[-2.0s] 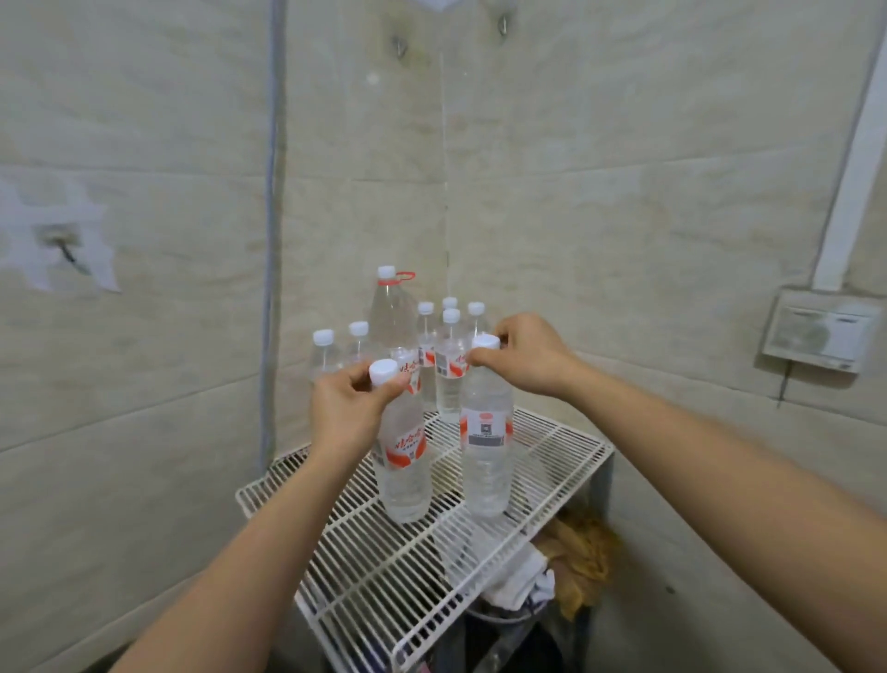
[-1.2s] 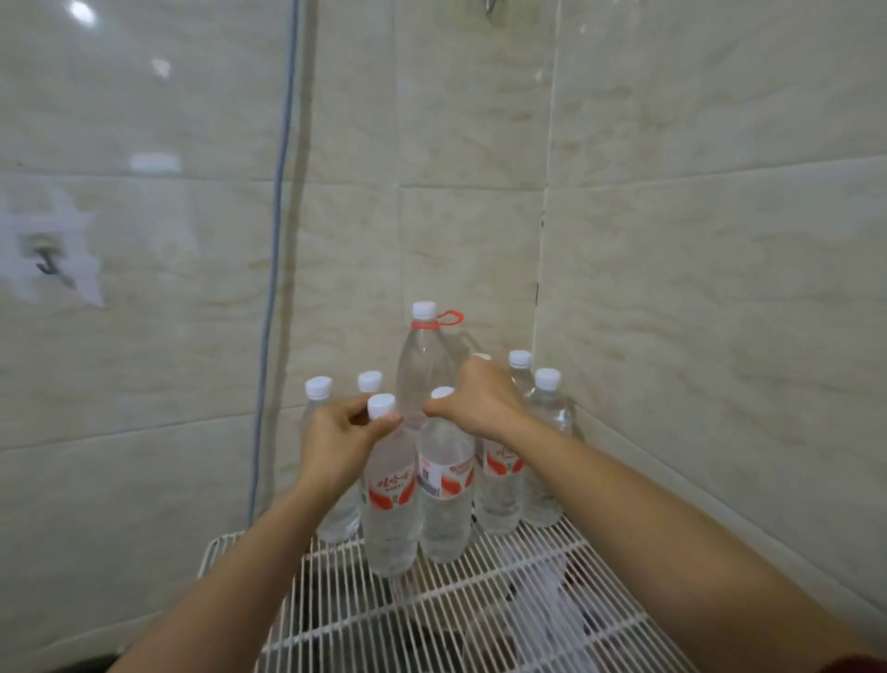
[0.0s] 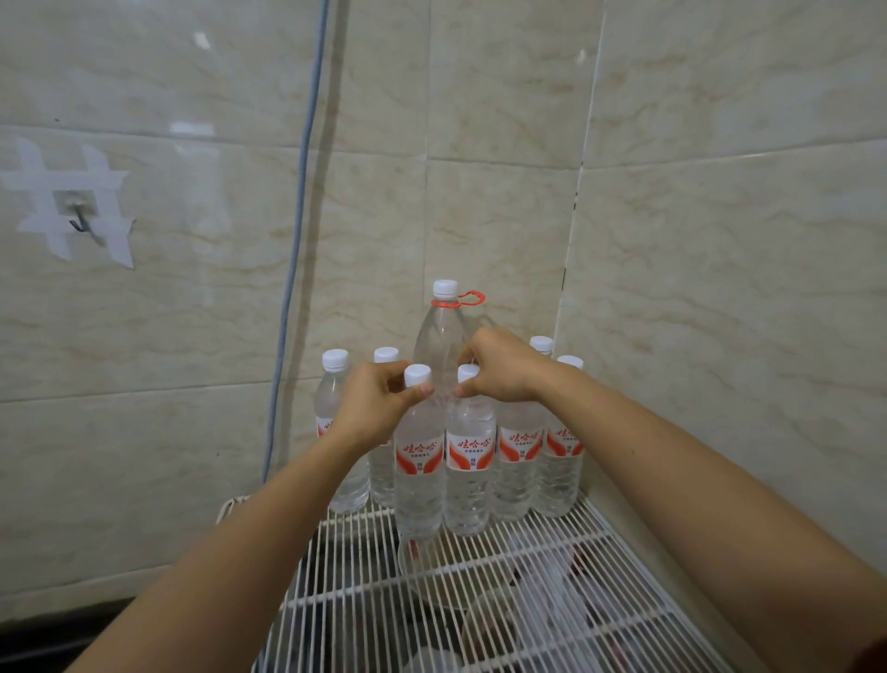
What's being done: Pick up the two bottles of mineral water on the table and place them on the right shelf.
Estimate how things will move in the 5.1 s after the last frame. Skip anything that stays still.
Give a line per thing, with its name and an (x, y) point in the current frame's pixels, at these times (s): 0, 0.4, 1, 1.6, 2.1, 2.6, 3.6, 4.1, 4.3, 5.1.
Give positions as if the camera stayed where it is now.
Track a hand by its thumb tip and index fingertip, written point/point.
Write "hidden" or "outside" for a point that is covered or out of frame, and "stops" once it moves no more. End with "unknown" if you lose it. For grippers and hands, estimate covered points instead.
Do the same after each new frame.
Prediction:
small water bottle with red and white label: (470, 451) (474, 454) (178, 424) stops
left hand: (430, 379)/(431, 373) (430, 384)/(421, 368) (388, 400)/(377, 380) outside unknown
right hand: (456, 392)/(481, 382) (456, 392)/(481, 393) (433, 389)/(433, 364) outside unknown

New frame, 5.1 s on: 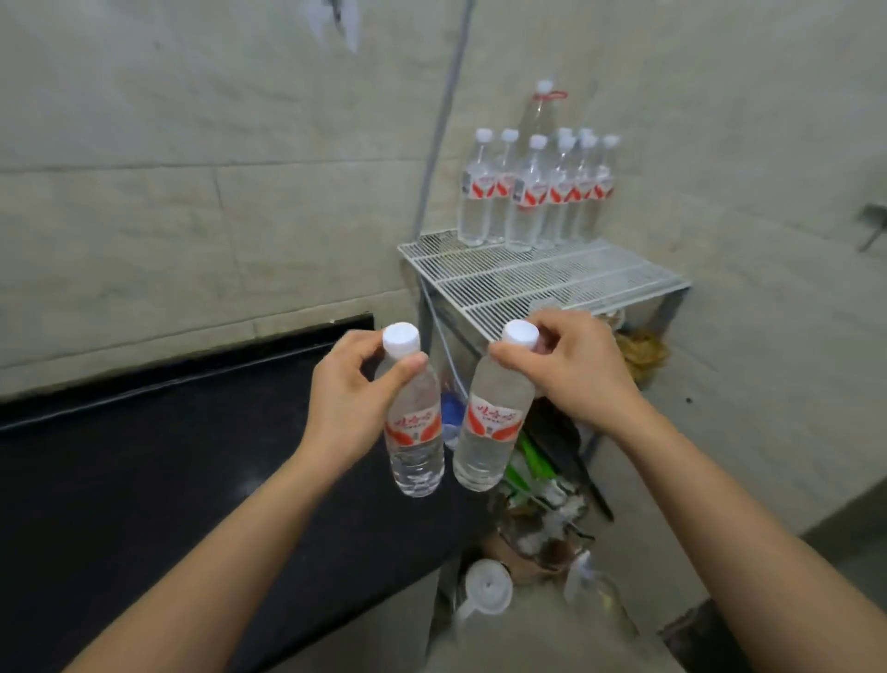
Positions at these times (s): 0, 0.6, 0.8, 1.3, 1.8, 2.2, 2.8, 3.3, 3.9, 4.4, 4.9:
small water bottle with red and white label: (412, 415) (463, 198) (457, 189) (453, 186) (451, 188) stops
small water bottle with red and white label: (493, 409) (535, 191) (516, 188) (502, 191) stops
left hand: (420, 358)/(413, 342) (473, 152)/(474, 139) (468, 146)/(467, 135) (462, 144)/(453, 140) (460, 141)/(450, 138) (460, 143)/(446, 138) (464, 144)/(448, 138) (459, 155)/(440, 145) (421, 239)/(404, 232) (240, 447)/(203, 452) outside
right hand: (490, 345)/(524, 361) (535, 136)/(567, 146) (514, 143)/(542, 147) (496, 154)/(520, 151) (494, 155)/(515, 149) (497, 156)/(519, 149) (500, 158)/(520, 148) (503, 158)/(514, 158) (466, 209)/(458, 198) (303, 399)/(282, 372) outside

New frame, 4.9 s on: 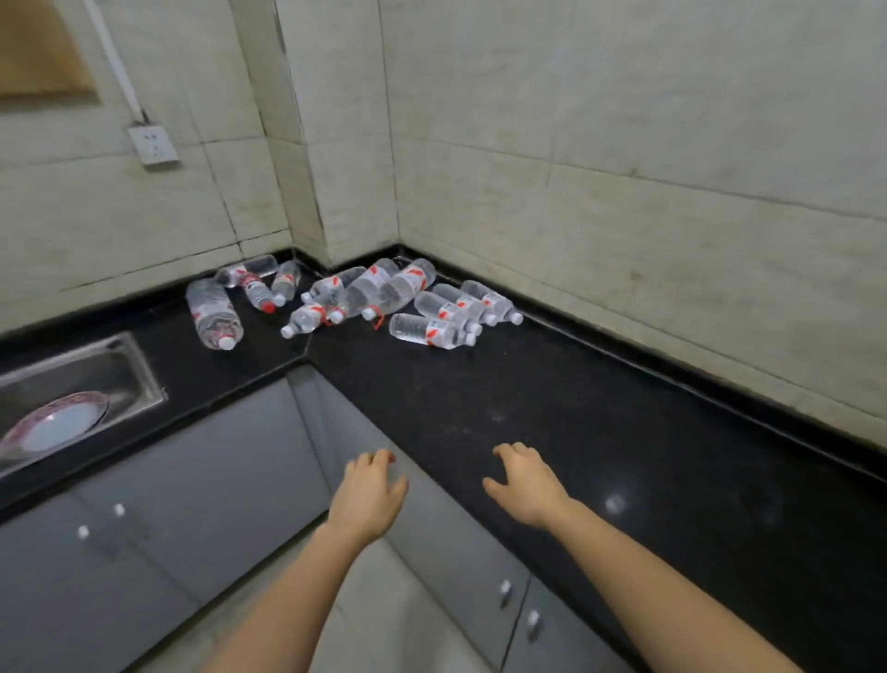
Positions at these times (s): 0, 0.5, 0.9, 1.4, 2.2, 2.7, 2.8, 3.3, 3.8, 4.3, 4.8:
small water bottle with red and white label: (446, 314) (446, 314) (446, 314) (443, 311) (446, 307) (498, 353) (513, 378) (697, 474) outside outside outside
small water bottle with red and white label: (430, 332) (430, 332) (430, 332) (434, 329) (457, 332) (509, 352) (534, 380) (786, 531) outside outside outside
left hand: (404, 470)/(391, 453) (388, 392)/(384, 383) (426, 345)/(427, 335) (465, 314)/(478, 309) (475, 314)/(485, 308) (507, 333)/(515, 319) (529, 353)/(537, 339) (756, 451)/(768, 424) outside outside outside
right hand: (484, 473)/(496, 444) (435, 386)/(448, 371) (458, 350)/(473, 345) (469, 328)/(467, 340) (491, 347)/(486, 353) (535, 359)/(545, 367) (564, 384)/(577, 392) outside outside outside outside

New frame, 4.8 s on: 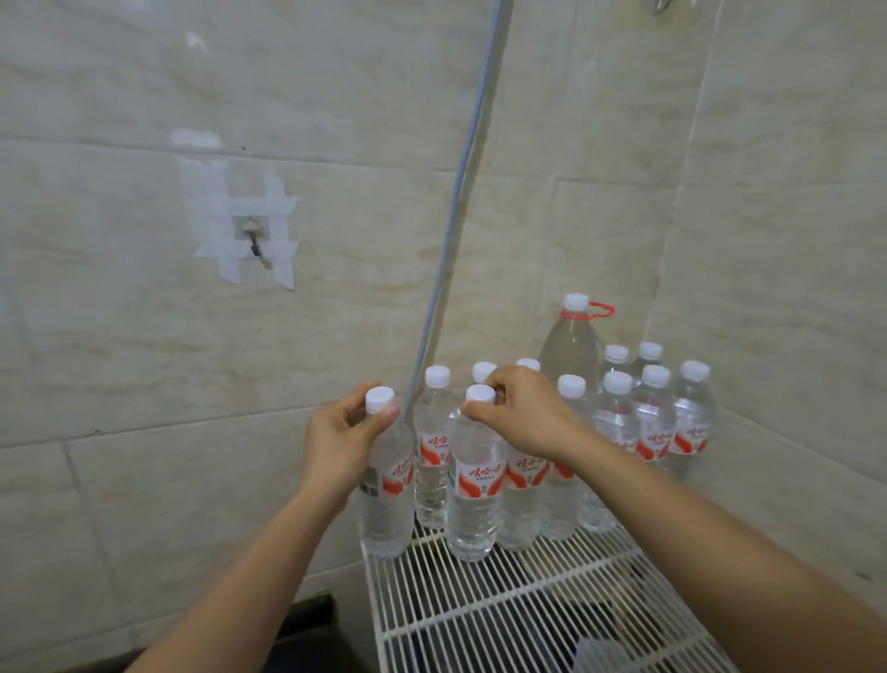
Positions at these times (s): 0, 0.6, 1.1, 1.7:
small water bottle with red and white label: (385, 475) (392, 467) stops
left hand: (395, 407)/(383, 383) (405, 398)/(396, 384) (406, 399)/(397, 371) (403, 409)/(378, 387)
right hand: (467, 404)/(497, 414) (457, 418)/(487, 399) stops

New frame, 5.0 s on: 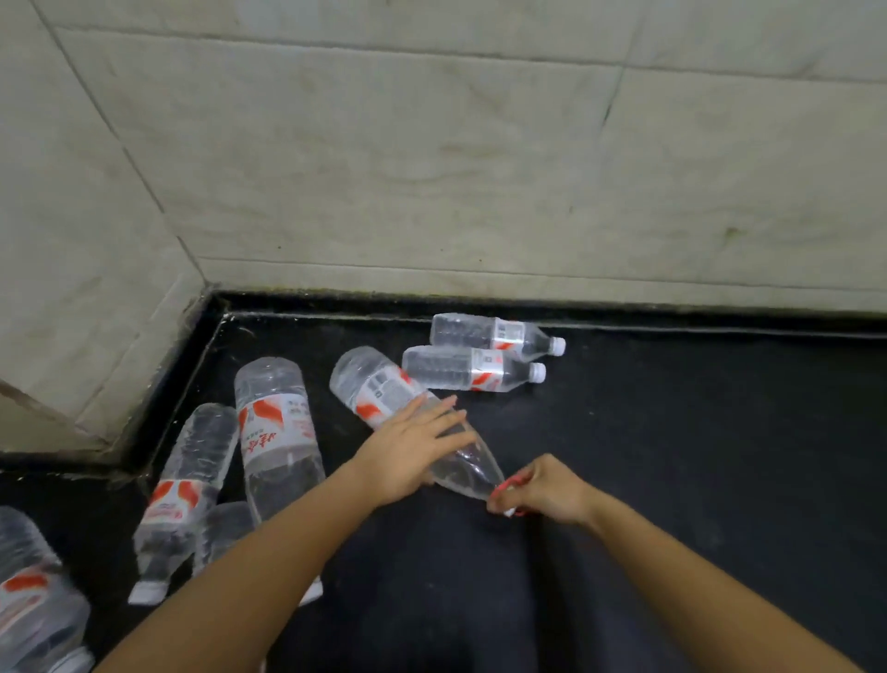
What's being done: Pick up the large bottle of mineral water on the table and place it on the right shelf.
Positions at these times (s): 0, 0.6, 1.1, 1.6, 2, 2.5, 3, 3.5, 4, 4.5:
large water bottle with red handle: (416, 426) (635, 507) (613, 463) (664, 502) outside outside hidden outside outside outside
left hand: (437, 464)/(480, 422) (701, 555)/(655, 452) (650, 516)/(591, 421) (687, 569)/(655, 447) outside unknown
right hand: (489, 509)/(496, 511) (767, 469)/(805, 388) (687, 439)/(698, 398) (767, 487)/(766, 465) outside unknown

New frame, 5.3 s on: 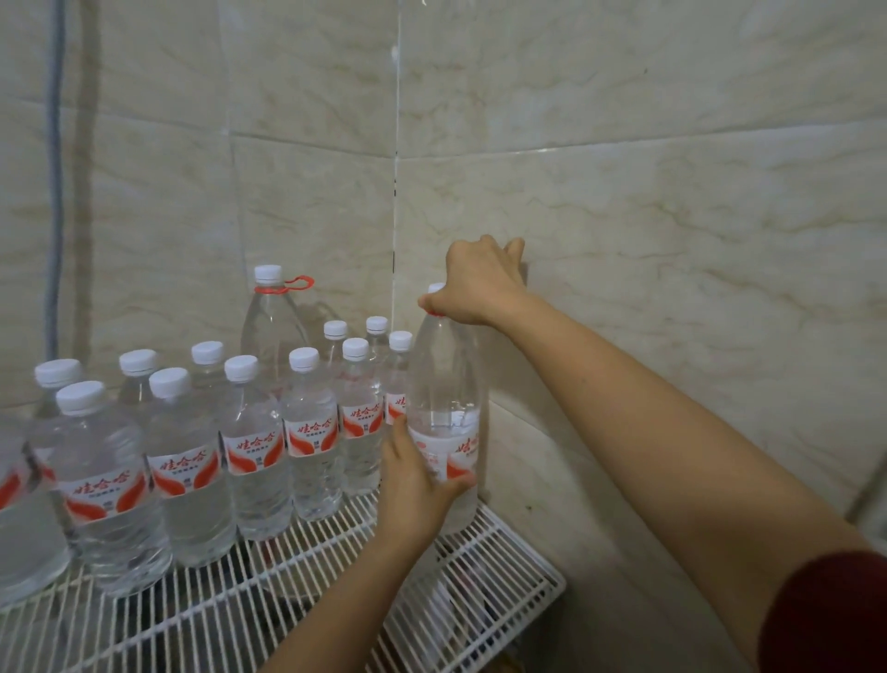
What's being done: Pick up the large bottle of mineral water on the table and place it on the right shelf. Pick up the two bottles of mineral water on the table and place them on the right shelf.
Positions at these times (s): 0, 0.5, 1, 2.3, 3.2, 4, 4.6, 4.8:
left hand: (480, 477)/(412, 407) (460, 479)/(424, 409) (454, 478)/(420, 407) unknown
right hand: (432, 289)/(461, 284) (436, 303)/(446, 294) (426, 301)/(437, 277) unknown

